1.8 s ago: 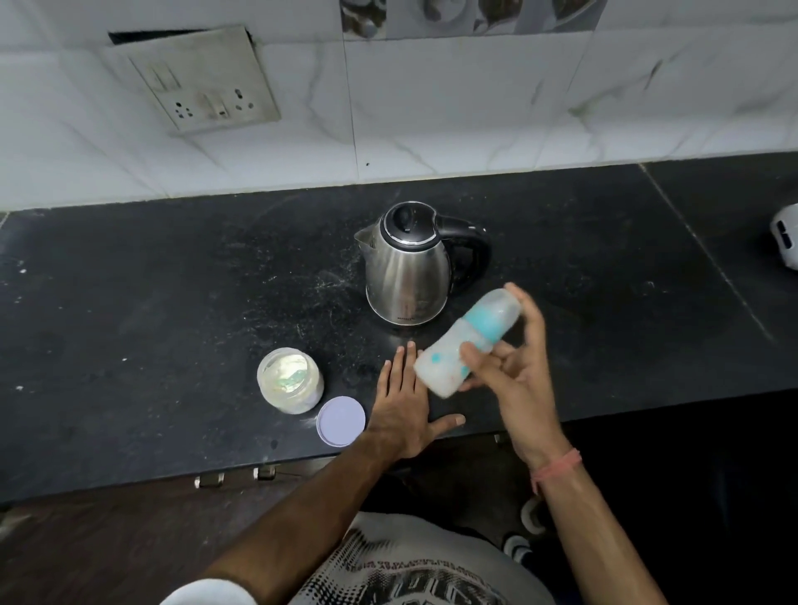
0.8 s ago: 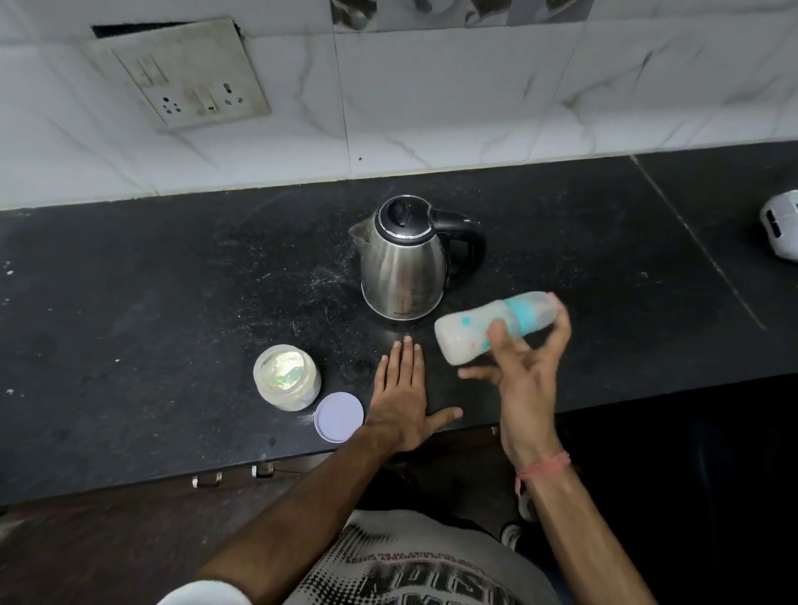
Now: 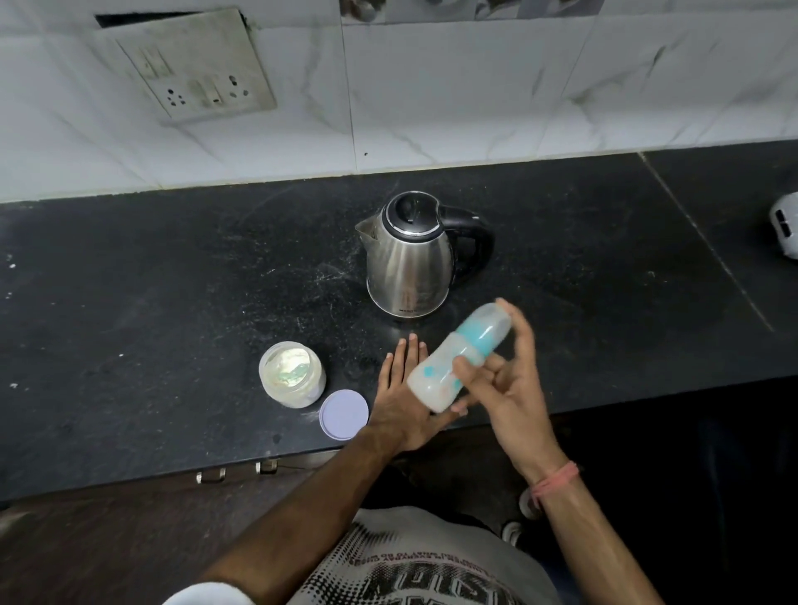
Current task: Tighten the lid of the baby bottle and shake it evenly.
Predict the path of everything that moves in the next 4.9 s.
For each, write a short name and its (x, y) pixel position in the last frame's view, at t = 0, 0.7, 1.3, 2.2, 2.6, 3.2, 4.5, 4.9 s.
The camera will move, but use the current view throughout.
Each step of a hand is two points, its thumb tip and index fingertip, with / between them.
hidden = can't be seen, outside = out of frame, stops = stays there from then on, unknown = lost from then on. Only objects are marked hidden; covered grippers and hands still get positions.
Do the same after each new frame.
baby bottle with turquoise collar: (459, 357) (459, 352) (483, 340) (518, 334) (488, 347) (544, 320) (520, 307) (554, 306)
right hand: (462, 358)/(504, 302) (462, 350)/(509, 294) (480, 346)/(521, 302) (527, 332)/(554, 286) (501, 343)/(534, 289) (544, 322)/(572, 288) (524, 306)/(561, 267) (551, 307)/(585, 271)

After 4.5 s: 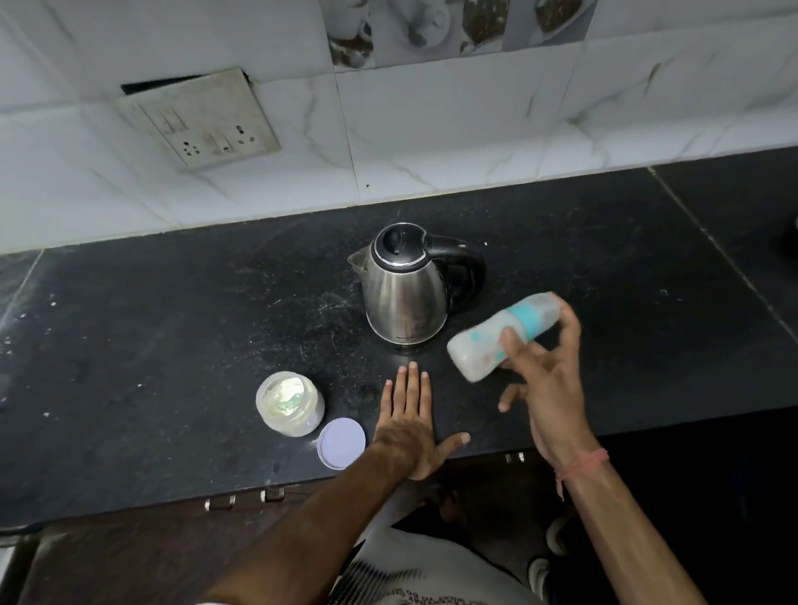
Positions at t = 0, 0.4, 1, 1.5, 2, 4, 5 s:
baby bottle with turquoise collar: (503, 336) (535, 334) (515, 362) (514, 363) (534, 348) (458, 381) (472, 349)
left hand: (465, 432)/(420, 372) (464, 430)/(420, 371) (464, 433)/(420, 373) (463, 432)/(420, 372) (464, 434)/(421, 372) (456, 424)/(440, 387) (462, 436)/(420, 373)
right hand: (504, 334)/(544, 294) (529, 336)/(567, 297) (524, 360)/(561, 314) (515, 362)/(561, 320) (528, 354)/(579, 323) (465, 385)/(507, 311) (482, 346)/(524, 294)

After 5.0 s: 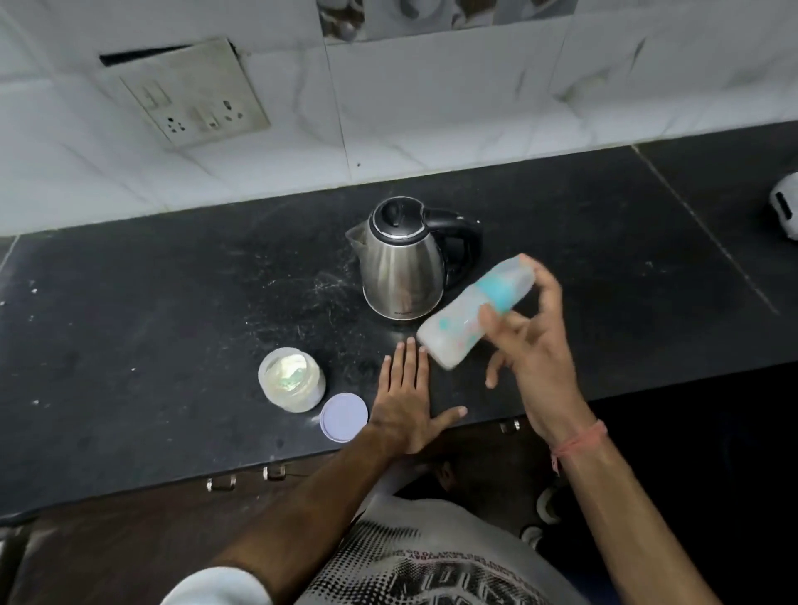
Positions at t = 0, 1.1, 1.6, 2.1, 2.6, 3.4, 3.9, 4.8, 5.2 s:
baby bottle with turquoise collar: (476, 312) (491, 302) (469, 309) (472, 334) (475, 331) (495, 316) (504, 327) (509, 344) (486, 346)
right hand: (487, 308)/(524, 258) (497, 302)/(537, 260) (483, 305)/(509, 236) (489, 325)/(514, 273) (492, 325)/(520, 275) (506, 310)/(535, 271) (515, 324)/(541, 288) (526, 339)/(553, 302) (503, 338)/(527, 299)

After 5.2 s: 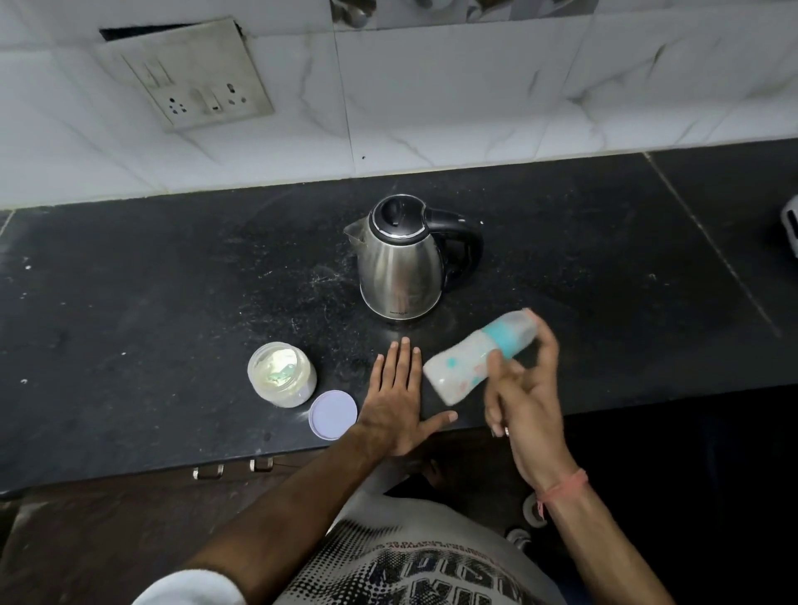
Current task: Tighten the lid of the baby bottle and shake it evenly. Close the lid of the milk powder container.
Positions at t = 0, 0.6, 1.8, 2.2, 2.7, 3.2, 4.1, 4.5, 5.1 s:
baby bottle with turquoise collar: (480, 355) (478, 360) (477, 366) (500, 341) (484, 351) (473, 357) stops
round lavender lid: (332, 414) (332, 414) (332, 414) (332, 414) (337, 415) (352, 412) (336, 371) (274, 373) (272, 359)
left hand: (454, 411)/(413, 347) (454, 410)/(412, 346) (455, 412)/(414, 349) (418, 394)/(407, 366) (359, 422)/(329, 389) (375, 423)/(348, 387) (305, 406)/(244, 387) (313, 389)/(267, 351) (304, 377)/(270, 359)
right hand: (497, 349)/(525, 310) (492, 356)/(523, 317) (493, 360)/(515, 305) (493, 353)/(523, 306) (475, 363)/(513, 305) (457, 385)/(492, 346) (329, 362)/(332, 354) (283, 392)/(246, 351) (257, 390)/(267, 337)

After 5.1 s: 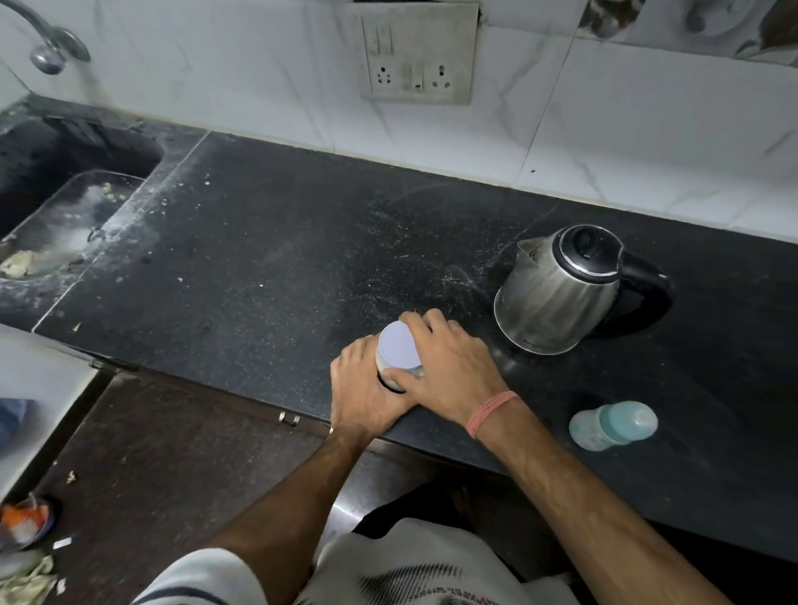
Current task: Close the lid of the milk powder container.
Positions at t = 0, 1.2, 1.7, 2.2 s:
right hand: (384, 371)/(407, 323) (405, 338)/(434, 335) (393, 368)/(411, 317) (374, 353)/(408, 329)

